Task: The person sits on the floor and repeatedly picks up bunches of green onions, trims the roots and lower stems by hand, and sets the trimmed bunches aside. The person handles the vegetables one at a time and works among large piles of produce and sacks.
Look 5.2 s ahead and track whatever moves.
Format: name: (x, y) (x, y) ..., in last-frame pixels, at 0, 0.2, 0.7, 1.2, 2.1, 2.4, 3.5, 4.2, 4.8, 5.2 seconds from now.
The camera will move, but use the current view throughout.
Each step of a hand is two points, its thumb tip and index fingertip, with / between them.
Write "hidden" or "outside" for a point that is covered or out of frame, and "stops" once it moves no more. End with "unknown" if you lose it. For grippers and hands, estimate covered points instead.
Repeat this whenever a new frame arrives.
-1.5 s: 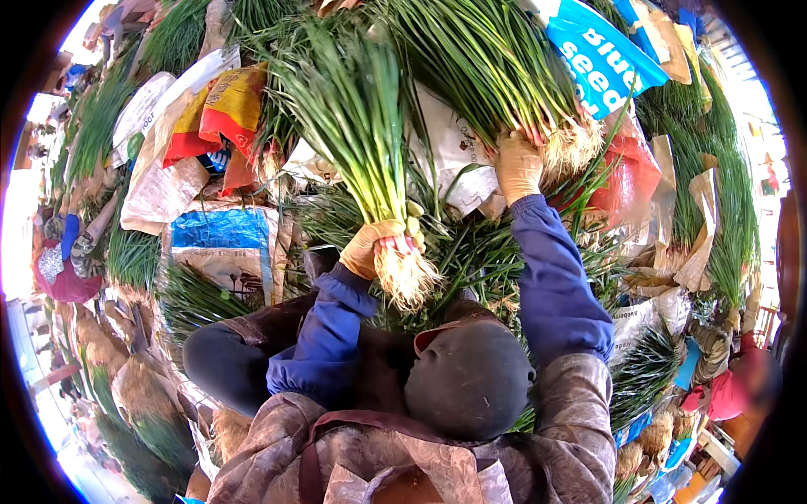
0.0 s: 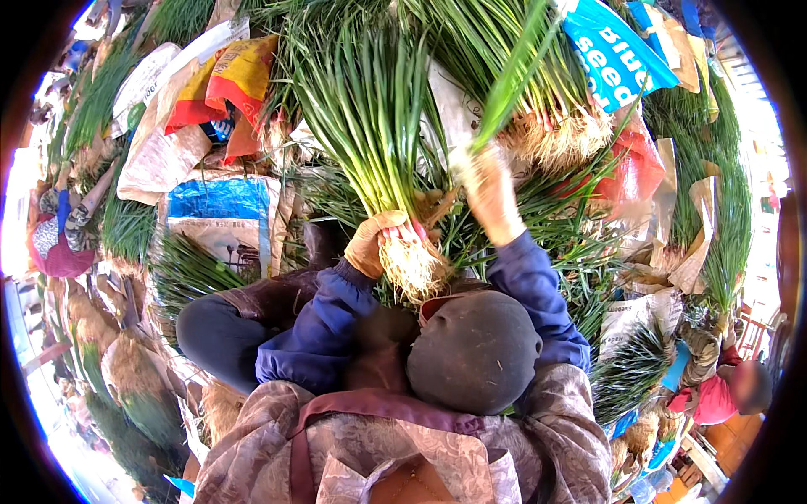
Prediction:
large bunch of green onions: (376, 157) (373, 153) (342, 136) (358, 139) (361, 176) (385, 178) (416, 194) (363, 107) (369, 123) (361, 146)
small handful of green onions: (511, 82) (481, 53) (529, 75) (430, 85) (580, 223) (614, 395) (540, 422) hidden hidden hidden
left hand: (398, 217)/(422, 202) (407, 216)/(421, 191) (345, 189)/(373, 175) (378, 189)/(398, 176) (367, 235)/(396, 215) (368, 248)/(390, 234) (378, 257)/(394, 241) (376, 158)/(398, 150) (392, 174)/(412, 161) (391, 212)/(404, 198)
right hand: (467, 152)/(464, 145) (499, 109)/(511, 107) (547, 127)/(530, 112) (427, 126)/(425, 128) (585, 282)/(579, 277) (588, 416)/(588, 408) (514, 423)/(520, 428) (489, 138)/(501, 138) (496, 172)/(501, 171) (416, 176)/(424, 186)

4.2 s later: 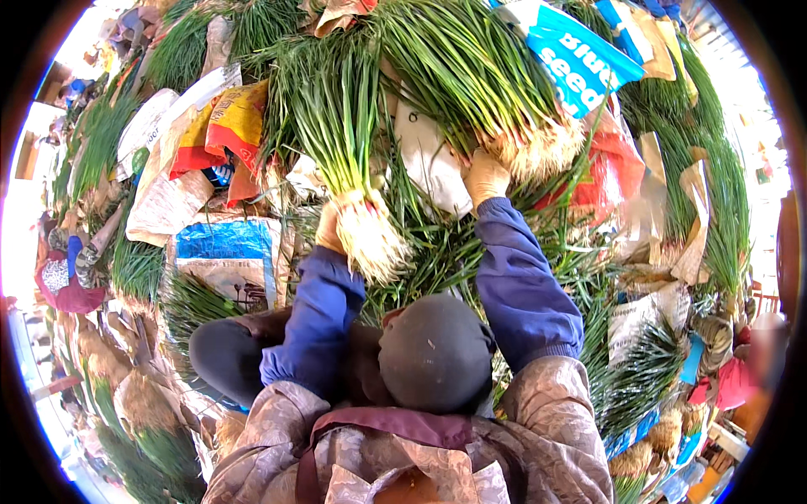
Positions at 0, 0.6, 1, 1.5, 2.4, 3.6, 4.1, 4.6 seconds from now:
large bunch of green onions: (340, 149) (346, 164) (342, 185) (339, 166) (342, 185) (324, 173) (322, 175) (342, 120)
left hand: (356, 195)/(377, 184) (371, 207)/(388, 194) (373, 241)/(386, 228) (358, 216)/(381, 201) (367, 234)/(386, 218) (334, 223)/(357, 202) (330, 231)/(356, 214) (349, 171)/(370, 162)
right hand: (465, 162)/(477, 160) (473, 194)/(479, 192) (398, 207)/(406, 215) (447, 171)/(457, 161) (439, 206)/(432, 203) (436, 176)/(438, 161) (538, 419)/(549, 421) (515, 158)/(527, 154)

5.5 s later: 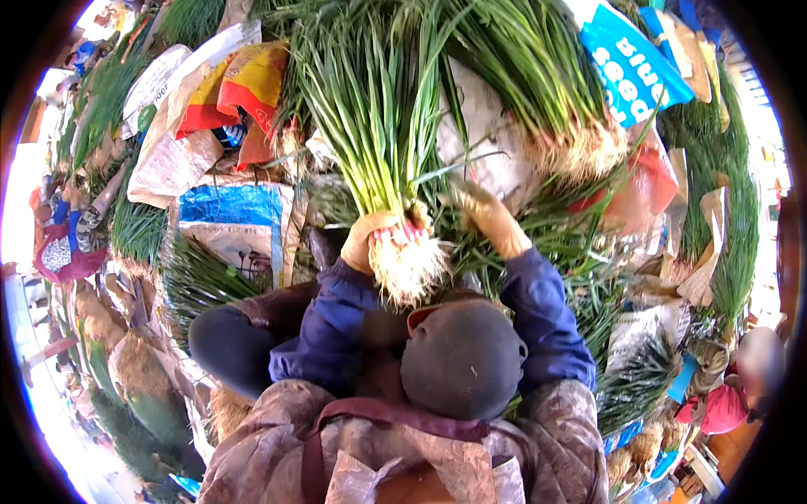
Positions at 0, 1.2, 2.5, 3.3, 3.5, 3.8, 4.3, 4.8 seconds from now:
large bunch of green onions: (376, 157) (397, 166) (390, 165) (367, 129) (374, 142) (374, 151) (364, 158) (337, 143)
single green onion: hidden hidden hidden hidden (490, 86) (472, 125) (602, 305) hidden
left hand: (397, 216)/(421, 204) (410, 227)/(440, 227) (410, 233)/(429, 214) (379, 195)/(412, 170) (366, 204)/(407, 185) (383, 212)/(416, 192) (362, 226)/(396, 207) (343, 206)/(370, 185)
right hand: (459, 198)/(456, 196) (471, 193)/(457, 193) (463, 216)/(464, 212) (521, 149)/(526, 138) (516, 145)/(517, 138) (486, 182)/(477, 174) (579, 347)/(573, 337) (512, 309)/(513, 313)

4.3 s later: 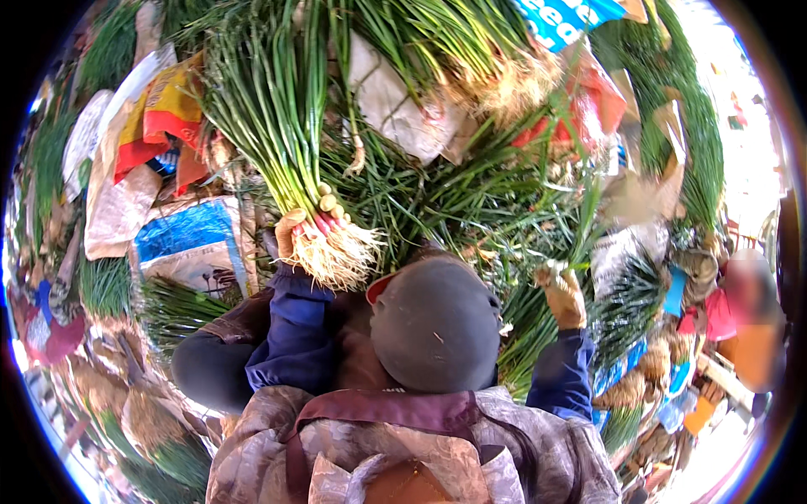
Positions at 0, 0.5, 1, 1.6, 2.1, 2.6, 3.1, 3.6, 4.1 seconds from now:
large bunch of green onions: (284, 145) (251, 137) (266, 137) (288, 147) (299, 143) (284, 101) (311, 119) (314, 139) (285, 105)
single green onion: (349, 101) (349, 101) (374, 93) (334, 136) hidden hidden hidden hidden hidden
thin green onion stalk: hidden hidden hidden hidden hidden (401, 64) (399, 106) (384, 100) hidden
left hand: (297, 213)/(327, 185) (272, 198)/(295, 170) (277, 198)/(309, 171) (306, 215)/(335, 186) (328, 221)/(349, 201) (295, 160)/(321, 129) (326, 174)/(352, 155) (327, 207)/(355, 183) (283, 166)/(322, 128)
right hand: (555, 280)/(546, 272) (477, 259)/(480, 262) (389, 148)/(375, 148) (376, 184)/(385, 166) (343, 171)/(362, 169) (406, 118)/(420, 120) (415, 165)/(423, 154) (405, 138)/(390, 141) (404, 226)/(392, 214)

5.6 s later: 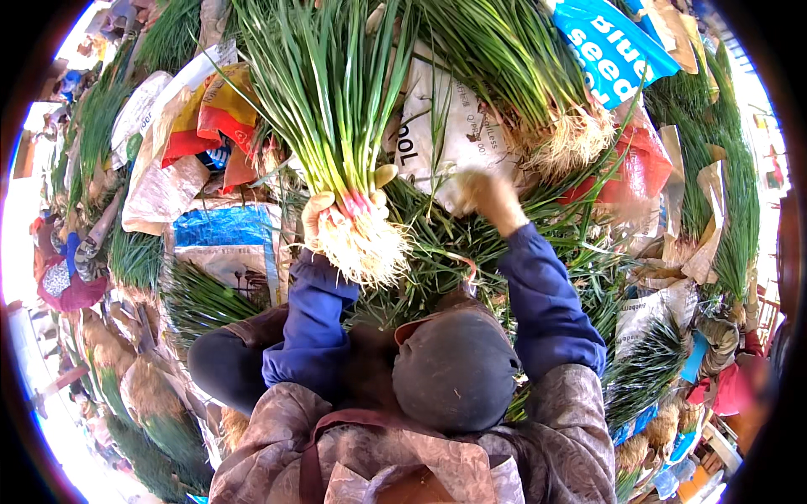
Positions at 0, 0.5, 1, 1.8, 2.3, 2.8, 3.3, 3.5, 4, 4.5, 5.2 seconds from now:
large bunch of green onions: (338, 136) (360, 158) (351, 173) (321, 165) (343, 163) (343, 172) (335, 176) (328, 182) (203, 195) (335, 174) (340, 181)
left hand: (326, 197)/(369, 166) (360, 213)/(391, 190) (346, 240)/(390, 222) (312, 223)/(360, 203) (340, 223)/(374, 200) (325, 224)/(373, 203) (318, 234)/(369, 202) (307, 245)/(365, 212) (196, 274)/(253, 215) (311, 233)/(373, 199) (316, 232)/(375, 205)
right hand: (467, 186)/(470, 189) (432, 213)/(427, 195) (389, 206)/(400, 217) (454, 242)/(454, 239) (439, 169)/(448, 164) (417, 209)/(400, 199) (491, 233)/(491, 224) (418, 178)/(437, 145) (414, 257)/(408, 223) (418, 241)/(415, 247) (464, 252)/(457, 230)

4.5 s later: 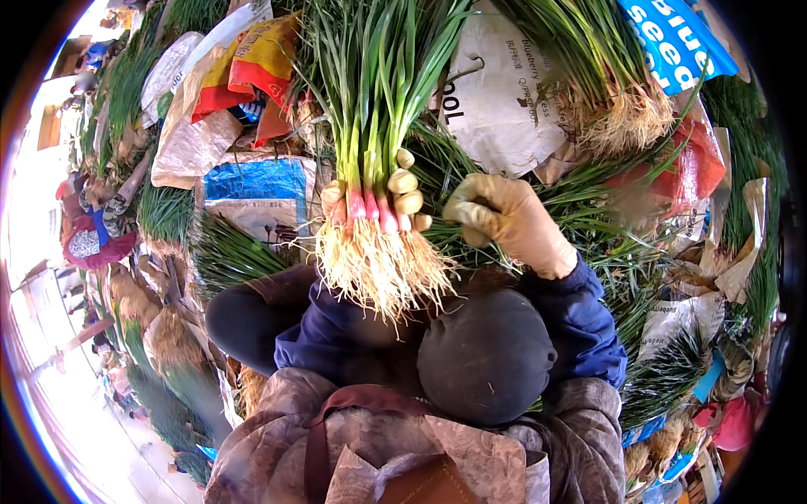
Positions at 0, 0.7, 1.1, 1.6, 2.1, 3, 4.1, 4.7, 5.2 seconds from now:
large bunch of green onions: (369, 126) (373, 132) (341, 121) (190, 182) (181, 225) (135, 321) (260, 264) (237, 231) hidden
clump of loose green leaves: hidden hidden hidden (391, 192) (391, 192) (391, 192) (391, 192) (421, 186) (486, 156)
left hand: (339, 189)/(412, 155) (344, 187)/(414, 162) (312, 180)/(344, 155) (309, 313)/(327, 295) (284, 384)/(293, 369) (147, 393)/(143, 361) (316, 265)/(322, 269) (349, 324)/(347, 322) (307, 330)/(305, 328)
right hand: (458, 206)/(455, 212) (507, 224)/(501, 199) (563, 251)/(547, 250) (377, 88)/(374, 46) (428, 107)/(427, 101) (580, 126)/(582, 124) (556, 199)/(560, 176) (449, 227)/(449, 199) (515, 197)/(532, 173)

